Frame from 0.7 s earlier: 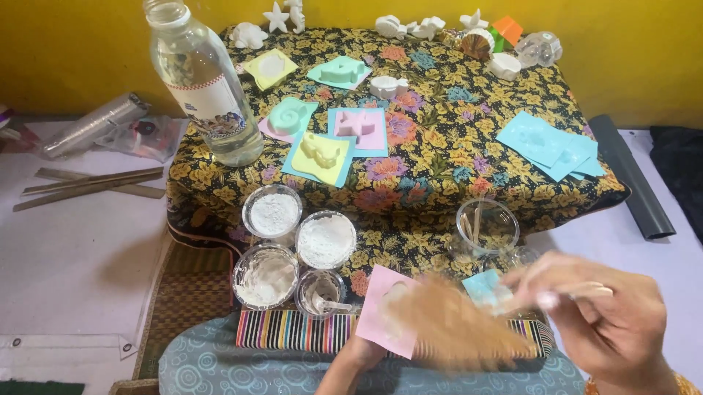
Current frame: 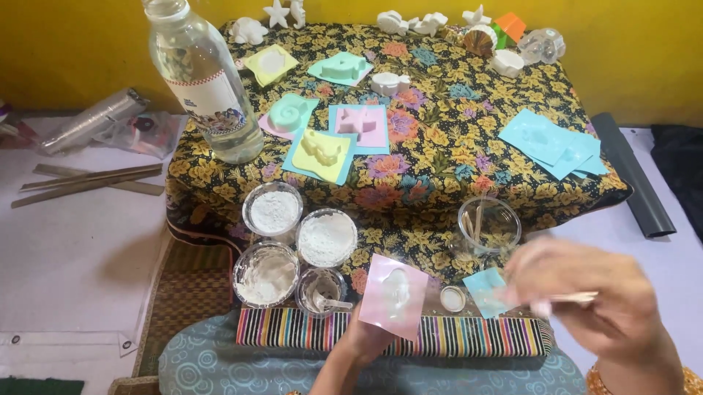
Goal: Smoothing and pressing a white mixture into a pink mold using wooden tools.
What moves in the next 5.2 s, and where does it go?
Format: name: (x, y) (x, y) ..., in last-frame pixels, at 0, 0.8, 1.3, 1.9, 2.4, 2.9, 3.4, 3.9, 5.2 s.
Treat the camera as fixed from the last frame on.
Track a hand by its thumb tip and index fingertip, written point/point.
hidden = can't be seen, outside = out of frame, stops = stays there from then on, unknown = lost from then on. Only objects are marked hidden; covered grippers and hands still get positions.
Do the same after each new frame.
pink fish mold with white plaster: (393, 296) (393, 290) (392, 290) (390, 294) (383, 294) (387, 295) (395, 290) (407, 290) hidden
wooden popsicle stick fan: (456, 305) (489, 343) (475, 298) (481, 139) (477, 125) stops
light blue paper square: (562, 149) (562, 149) (562, 149) (562, 149) (562, 149) (567, 140) (606, 112) (580, 173) (399, 300)
left hand: (384, 290)/(411, 289) (385, 288)/(403, 291) (384, 284)/(406, 284) (385, 293)/(402, 285) (353, 279)/(382, 277) (355, 281)/(392, 283) (364, 277)/(393, 279) (373, 277)/(398, 277) (388, 288)/(405, 287)
right hand: (535, 291)/(516, 296) (578, 308)/(552, 320) (609, 298)/(584, 298) (561, 122)/(557, 124) (564, 129)/(579, 125) (553, 142)/(576, 142) (613, 133)/(619, 128) (579, 207)/(584, 184) (398, 335)/(397, 297)

